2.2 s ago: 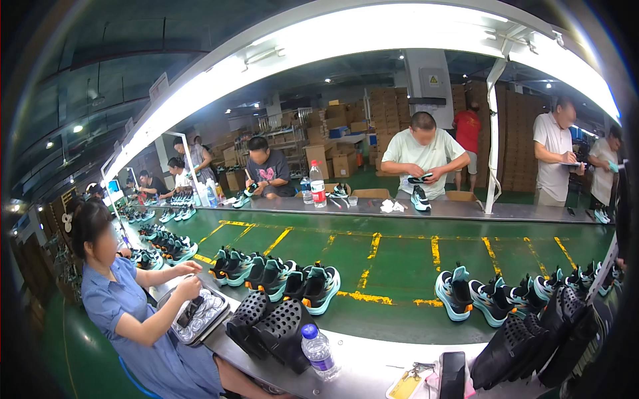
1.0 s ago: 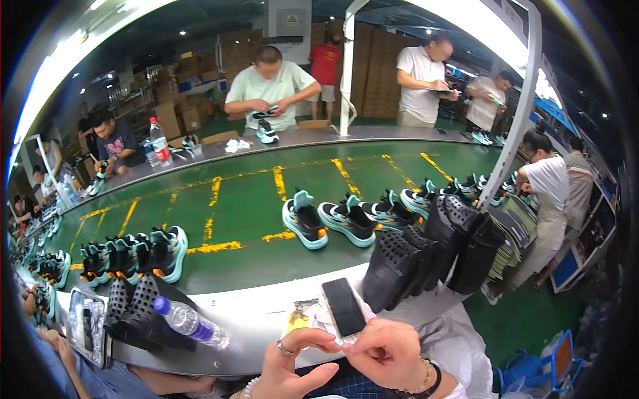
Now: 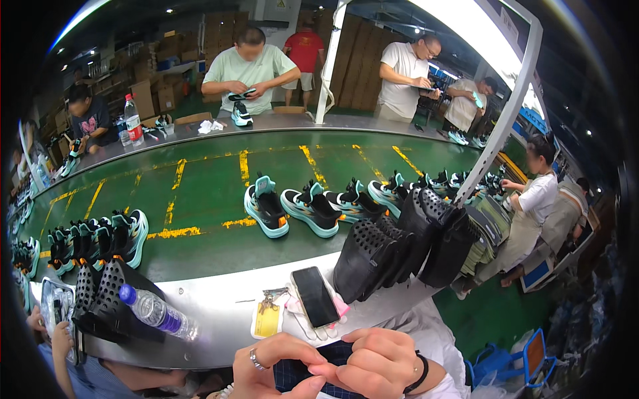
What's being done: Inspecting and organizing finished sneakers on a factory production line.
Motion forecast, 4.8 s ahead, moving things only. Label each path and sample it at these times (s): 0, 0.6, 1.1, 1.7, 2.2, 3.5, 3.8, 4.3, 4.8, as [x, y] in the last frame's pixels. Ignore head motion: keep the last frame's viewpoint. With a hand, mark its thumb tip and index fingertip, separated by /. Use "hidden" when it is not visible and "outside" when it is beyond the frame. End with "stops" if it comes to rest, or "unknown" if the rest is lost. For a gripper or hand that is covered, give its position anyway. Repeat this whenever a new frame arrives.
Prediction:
black and mint sneaker: [266, 207] [264, 199] [287, 208] [292, 220] [288, 222] [283, 219] [281, 220] [287, 211] [294, 201]
black and mint sneaker: [310, 208] [310, 208] [322, 210] [321, 221] [321, 222] [315, 222] stops
left hand: [319, 377]/[319, 359] [287, 225]/[279, 209] [308, 225]/[316, 208] [317, 243]/[314, 230] [312, 249]/[303, 245] [295, 258]/[291, 245] [294, 258]/[290, 245] [300, 245]/[300, 228] [321, 244]/[312, 234]
right hand: [325, 366]/[336, 366] [403, 287]/[416, 291] [422, 271]/[429, 273] [417, 275]/[424, 278] [413, 243]/[423, 232] [283, 227]/[292, 228] [285, 225]/[288, 229] [354, 243]/[353, 222] [431, 235]/[436, 226]

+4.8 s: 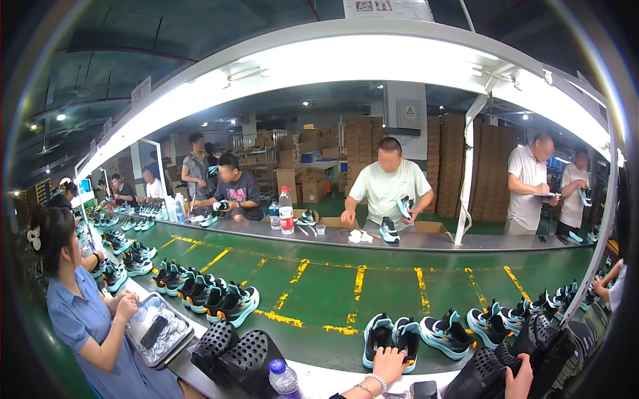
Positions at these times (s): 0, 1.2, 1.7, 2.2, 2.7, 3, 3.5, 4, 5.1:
black and mint sneaker: [405, 342] [400, 337] [402, 328] [391, 328] stops
black and mint sneaker: [446, 335] [446, 335] [446, 335] [435, 336] [422, 336] [411, 333] [411, 330] [404, 334] [397, 333]
black and mint sneaker: [486, 325] [486, 325] [486, 325] [486, 325] [486, 325] [486, 325] [486, 325] [474, 325] [422, 330]
left hand: [407, 364]/[403, 353] [391, 366]/[386, 363] [394, 350]/[400, 332] [437, 355]/[427, 351] [415, 361]/[411, 351] [411, 364]/[410, 352] [404, 356]/[403, 345] [471, 347]/[475, 335] [415, 361]/[411, 353]
right hand: [509, 367]/[519, 357] [395, 336]/[395, 337] [459, 348]/[470, 340] [483, 368]/[500, 371] [422, 341]/[431, 338] [406, 340]/[406, 343] [400, 353]/[406, 345] [508, 364]/[523, 350] [421, 338]/[421, 339]

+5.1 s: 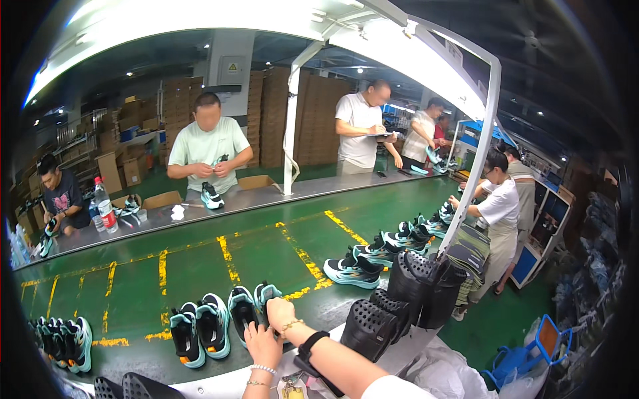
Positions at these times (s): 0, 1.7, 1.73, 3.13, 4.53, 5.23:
black and mint sneaker: [244, 314] hidden hidden [215, 335] stops
black and mint sneaker: [270, 302] hidden hidden [244, 328] stops
black and mint sneaker: [352, 269] [352, 269] [352, 269] [288, 310] [279, 309] [274, 311]
black and mint sneaker: [379, 250] [366, 257] [366, 257] [309, 301] [304, 304] [300, 306]
black perforated shoe insert: hidden hidden hidden [373, 313] [373, 319] [343, 296]
left hand: [280, 336]/[271, 330] [352, 267]/[369, 258] [352, 268]/[366, 259] [306, 337]/[289, 327] [286, 333]/[282, 320] [310, 328]/[302, 318]
right hand: [273, 309]/[273, 310] [411, 363]/[414, 360] [411, 363]/[414, 360] [372, 320]/[396, 314] [363, 319]/[366, 305] [357, 307]/[365, 291]

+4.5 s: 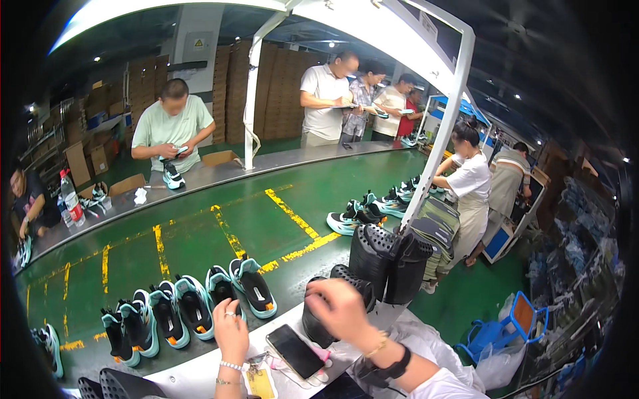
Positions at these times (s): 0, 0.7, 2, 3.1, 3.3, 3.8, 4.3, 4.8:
black and mint sneaker: [224, 293] [223, 295] [217, 317] stops
black and mint sneaker: [254, 286] [252, 287] [246, 305] stops
black perforated shoe insert: [321, 304] [289, 277] hidden hidden hidden hidden hidden hidden
left hand: [238, 317]/[232, 304] [264, 310]/[255, 301] [282, 341]/[276, 330] [355, 395]/[345, 384] [347, 376]/[341, 368] [331, 368]/[329, 356] [322, 388]/[320, 374] [300, 385]/[297, 374]
right hand: [310, 303]/[312, 288] [304, 290]/[313, 271] [295, 336]/[301, 332] [352, 385]/[370, 375] [349, 375]/[368, 368] [338, 366]/[352, 361] [327, 382]/[341, 374] [318, 385]/[329, 376]

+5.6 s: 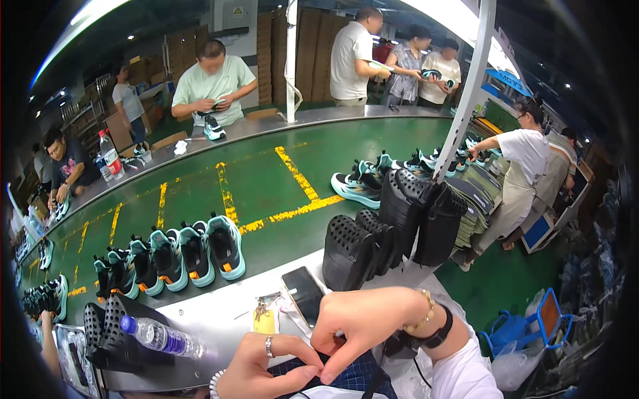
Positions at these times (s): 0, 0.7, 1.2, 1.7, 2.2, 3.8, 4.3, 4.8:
black and mint sneaker: [357, 187] [357, 187] [357, 187] [347, 200] [340, 197] [241, 236] [244, 239] [245, 244]
black and mint sneaker: [382, 173] [382, 173] [382, 173] [377, 180] [376, 181] [268, 220] [271, 232] [272, 233]
black and mint sneaker: [414, 169] [414, 169] [414, 169] [414, 169] [408, 186] hidden [361, 114] [295, 215]
black and mint sneaker: hidden hidden [436, 162] [436, 162] [436, 162] hidden [394, 96] [319, 200]
left hand: [312, 371]/[314, 363] [350, 395]/[361, 390] [352, 176]/[353, 170] [364, 199]/[377, 188] [368, 198]/[372, 196] [271, 239]/[267, 230] [284, 253]/[274, 247] [264, 267]/[254, 258]
right hand: [323, 375]/[345, 346] outside/[374, 379] [456, 289]/[447, 288] [446, 166]/[436, 162] [427, 184]/[420, 189] unknown

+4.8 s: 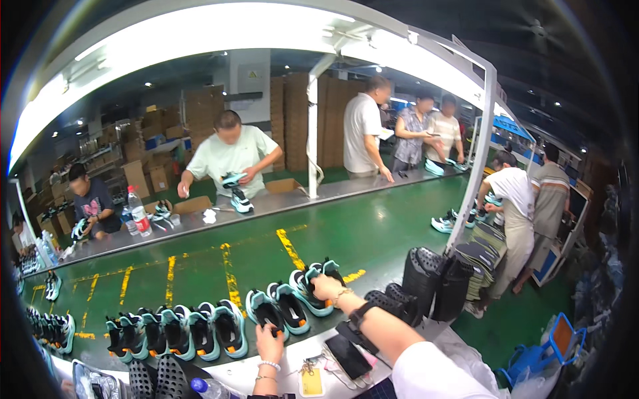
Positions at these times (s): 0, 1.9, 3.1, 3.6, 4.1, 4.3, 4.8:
black and mint sneaker: [266, 314] hidden [231, 316] [229, 318] [227, 325] stops
black and mint sneaker: [291, 307] hidden [253, 311] [255, 316] [249, 316] stops
black and mint sneaker: [310, 290] [300, 290] [300, 290] [300, 290] [280, 302] [277, 299] [287, 311]
black and mint sneaker: [332, 278] [311, 290] stops
black perforated shoe insert: hidden hidden hidden [378, 318] [378, 316] [375, 315] [321, 310]
left hand: [282, 335]/[273, 327] [287, 323]/[275, 317] [267, 342]/[259, 334] [258, 335]/[252, 326] [284, 304]/[282, 305] [280, 304]/[277, 305] [290, 328]/[288, 325]
right hand: [318, 290]/[317, 284] [394, 297]/[402, 290] [259, 312]/[260, 312] [272, 326]/[273, 313] [384, 317]/[404, 313] [376, 319]/[394, 313] [324, 316]/[345, 307]

